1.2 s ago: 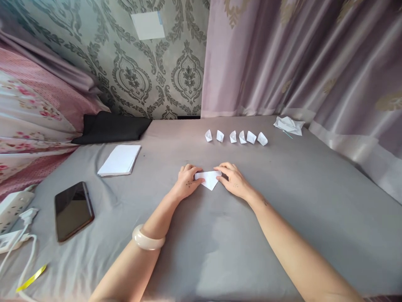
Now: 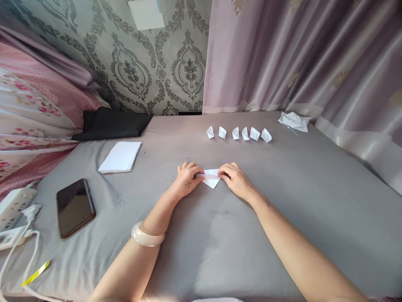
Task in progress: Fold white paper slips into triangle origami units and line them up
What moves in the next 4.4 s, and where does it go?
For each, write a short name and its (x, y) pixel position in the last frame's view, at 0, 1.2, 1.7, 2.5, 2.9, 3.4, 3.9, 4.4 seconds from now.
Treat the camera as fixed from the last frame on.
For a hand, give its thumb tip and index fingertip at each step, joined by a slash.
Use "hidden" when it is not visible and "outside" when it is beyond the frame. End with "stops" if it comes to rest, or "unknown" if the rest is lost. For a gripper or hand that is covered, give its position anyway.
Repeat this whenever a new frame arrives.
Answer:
left hand: (203, 177)/(204, 176) (195, 191)/(203, 185) (203, 197)/(206, 187) (209, 179)/(203, 187) (206, 178)/(202, 172) (209, 180)/(207, 181) (209, 181)/(209, 181) (202, 175)/(206, 177)
right hand: (221, 174)/(218, 177) (227, 180)/(217, 180) (213, 186)/(208, 176) (223, 171)/(226, 182) (223, 175)/(220, 169) (224, 174)/(227, 172) (226, 181)/(225, 187) (227, 172)/(219, 177)

